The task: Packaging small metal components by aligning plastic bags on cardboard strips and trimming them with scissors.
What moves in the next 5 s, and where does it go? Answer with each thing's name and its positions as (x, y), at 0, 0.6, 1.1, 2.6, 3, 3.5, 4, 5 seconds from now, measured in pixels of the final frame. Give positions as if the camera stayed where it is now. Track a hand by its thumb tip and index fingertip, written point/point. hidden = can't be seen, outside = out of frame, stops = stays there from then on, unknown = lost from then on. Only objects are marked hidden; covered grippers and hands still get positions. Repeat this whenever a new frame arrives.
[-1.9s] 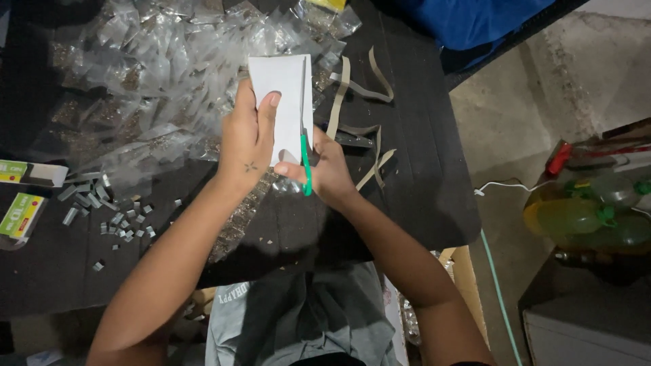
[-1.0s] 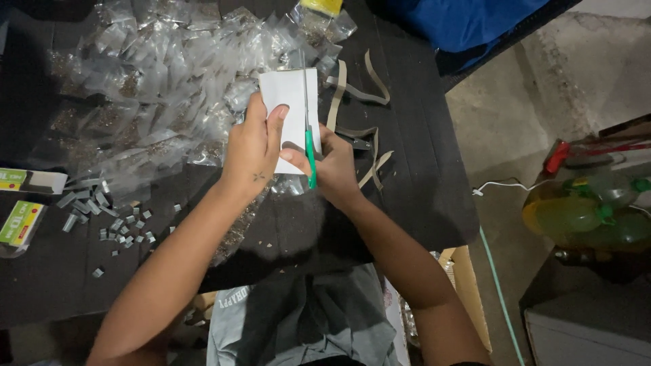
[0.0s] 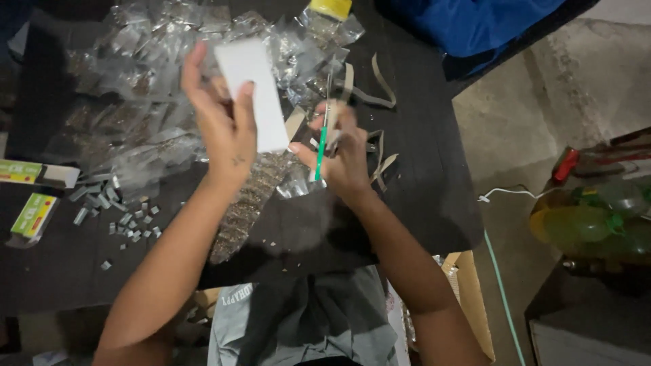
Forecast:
green-handled scissors: (324, 130) (381, 147) (317, 135) (289, 145) (283, 149) (276, 156) (272, 159) (278, 157)
folded white cardboard piece: (252, 95) (191, 41) (200, 41) (240, 71) (236, 76) (225, 82) (221, 85) (247, 94)
left hand: (246, 84)/(205, 52) (220, 71)/(195, 37) (232, 73)/(218, 52) (227, 70)/(218, 67) (218, 75)/(229, 101) (226, 84)/(221, 70) (202, 83)/(221, 88) (232, 92)/(238, 66)
right hand: (293, 147)/(321, 115) (329, 142)/(399, 99) (293, 160)/(303, 117) (272, 171)/(289, 167) (267, 176)/(286, 171) (261, 184)/(286, 176) (258, 189)/(280, 182) (258, 184)/(274, 176)

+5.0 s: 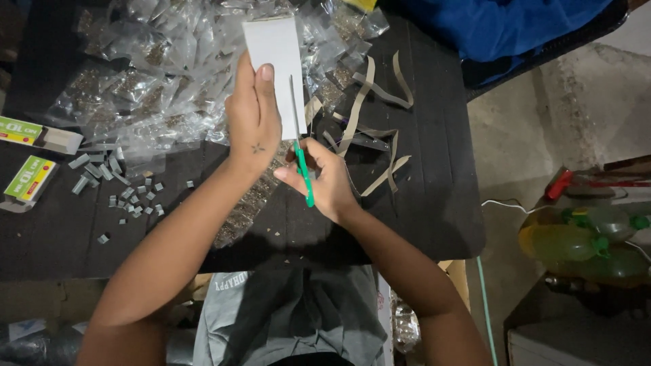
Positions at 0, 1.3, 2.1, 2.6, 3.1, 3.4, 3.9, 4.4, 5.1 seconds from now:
green-handled scissors: (298, 145) (314, 137) (325, 135) (340, 130) (342, 122) (364, 115) (381, 106) (373, 109) (378, 111)
folded white cardboard piece: (277, 77) (300, 95) (315, 105) (328, 120) (329, 121) (327, 125) (337, 106) (327, 115) (321, 95)
thin white and tan cardboard strip: hidden hidden hidden (350, 106) (351, 103) (382, 119) (348, 158) (347, 175) (347, 168)
left hand: (264, 73)/(270, 47) (291, 92)/(296, 68) (312, 107)/(313, 87) (324, 120)/(324, 98) (331, 128)/(329, 112) (324, 117)/(327, 91) (320, 187)/(327, 157) (338, 239)/(335, 210) (305, 127)/(308, 122)
right hand: (276, 171)/(291, 165) (287, 166)/(321, 115) (297, 163)/(333, 114) (308, 153)/(333, 113) (318, 141)/(334, 128) (329, 131)/(375, 90) (350, 118)/(394, 86) (335, 130)/(371, 89) (337, 126)/(361, 96)

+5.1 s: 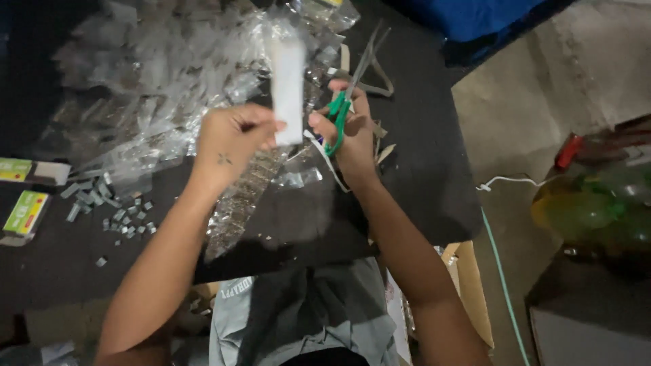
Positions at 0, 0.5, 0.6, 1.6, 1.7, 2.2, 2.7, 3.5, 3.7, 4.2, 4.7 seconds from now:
green-handled scissors: (347, 98) (274, 136) (276, 134) (274, 132) (273, 132) (278, 131) (266, 139) (274, 134) stops
folded white cardboard piece: (288, 89) (211, 42) (218, 44) (234, 51) (230, 52) (246, 65) (233, 84) (253, 103) (261, 113) (257, 121) (267, 133)
thin white and tan cardboard strip: (325, 159) (279, 119) (285, 114) (336, 111) (336, 111) (336, 111) (336, 111) (336, 111) (336, 111) hidden hidden
left hand: (277, 123)/(280, 118) (231, 81)/(229, 77) (236, 84)/(235, 80) (247, 95)/(220, 54) (237, 86)/(227, 66) (242, 86)/(246, 97) (218, 77)/(224, 83) (245, 92)/(244, 97) (253, 101)/(253, 103) (233, 87)/(239, 90) (252, 102)/(256, 104)
right hand: (308, 118)/(329, 86) (265, 164)/(270, 149) (266, 162)/(271, 148) (261, 161)/(282, 163) (262, 162)/(280, 160) (264, 160)/(275, 152) (259, 171)/(275, 165) (263, 166)/(277, 158) (263, 166)/(277, 153) (259, 168)/(271, 155) (264, 159)/(272, 153)

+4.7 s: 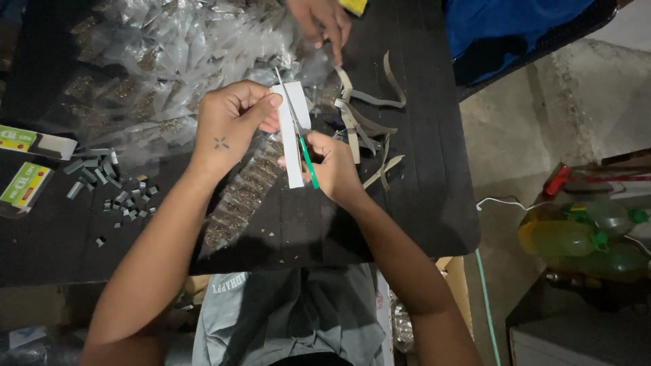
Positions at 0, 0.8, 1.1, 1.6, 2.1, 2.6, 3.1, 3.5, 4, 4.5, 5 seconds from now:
green-handled scissors: (299, 134) (390, 88) (381, 106) stops
folded white cardboard piece: (289, 134) (257, 106) (261, 111) (300, 141) (308, 140) (329, 133) (314, 115) (324, 137) (350, 91) (344, 105) (344, 105)
cardboard strip with attached plastic bags: (249, 187) (249, 187) (249, 187) (249, 187) (249, 187) (249, 187) (249, 187) (249, 187) (252, 179) (256, 140) (244, 98)
narrow folded white cardboard strip: (301, 107) (325, 125) stops
left hand: (278, 102)/(281, 104) (235, 71)/(239, 73) (256, 77)/(247, 46) (306, 123)/(302, 96) (311, 127)/(306, 102) (314, 143)/(324, 133) (298, 117)/(306, 120) (315, 137)/(323, 115) (289, 159)/(263, 151) (271, 118)/(258, 94) (226, 59)/(215, 41)
right hand: (280, 159)/(289, 154) (368, 119)/(403, 85) (386, 115)/(400, 104) (314, 131)/(320, 124) (317, 132)/(319, 129) (340, 116)/(335, 118) (345, 110)/(319, 114) (312, 131)/(310, 126) (340, 120)/(343, 124) (296, 155)/(290, 140) (285, 184)/(273, 156)

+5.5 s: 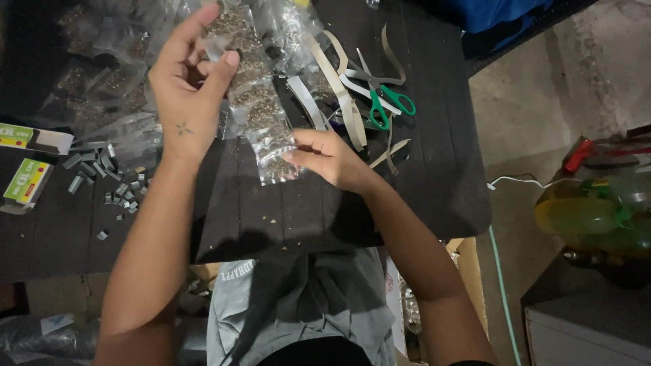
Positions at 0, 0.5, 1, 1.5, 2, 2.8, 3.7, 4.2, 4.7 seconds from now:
folded white cardboard piece: (337, 87) (337, 87) (337, 87) (337, 87) (337, 87) (337, 87) (350, 69) (364, 74) (364, 74)
cardboard strip with attached plastic bags: (252, 91) (271, 96) (295, 100) (300, 114) (301, 112) (282, 117) (242, 108) (251, 111) (266, 113)
small clear bag of metal parts: hidden hidden hidden hidden hidden hidden hidden (316, 140) (336, 123)
left hand: (232, 52)/(214, 11) (263, 72)/(249, 28) (281, 89)/(282, 48) (287, 108)/(250, 22) (287, 104)/(263, 24) (266, 87)/(263, 20) (221, 72)/(232, 24) (231, 80)/(236, 29) (252, 87)/(273, 59)
right hand: (283, 160)/(288, 162) (289, 153)/(285, 137) (301, 135)/(294, 125) (306, 127)/(322, 144) (308, 126)/(326, 141) (303, 130)/(312, 134) (362, 114)/(357, 85) (322, 154)/(318, 157) (326, 130)/(331, 118)

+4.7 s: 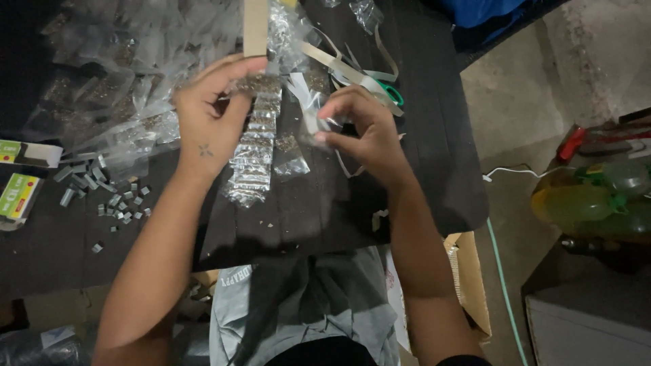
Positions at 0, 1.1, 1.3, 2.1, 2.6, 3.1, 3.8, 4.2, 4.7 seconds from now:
cardboard strip with attached plastic bags: (256, 117) (296, 161) (297, 162) (282, 147) (282, 147) (280, 148) (296, 173) (275, 162) (245, 129)
purple and black stapler: hidden hidden hidden (355, 127) (347, 127) (371, 96) (336, 132) (333, 115) (338, 112)
small clear bag of metal parts: (328, 124) (317, 117) (318, 119) (293, 106) (293, 106) (292, 107) (315, 137) (290, 119) (253, 90)
left hand: (241, 91)/(261, 62) (300, 123)/(317, 94) (302, 124)/(317, 95) (279, 106)/(287, 72) (280, 106)/(290, 72) (282, 108)/(289, 73) (309, 130)/(330, 101) (284, 119)/(302, 83) (242, 81)/(248, 45)
right hand: (318, 131)/(322, 119) (317, 110)/(334, 103) (312, 114)/(330, 106) (344, 132)/(355, 113) (343, 147)/(332, 108) (356, 107)/(353, 87) (315, 145)/(317, 121) (309, 131)/(321, 104) (309, 179)/(294, 151)

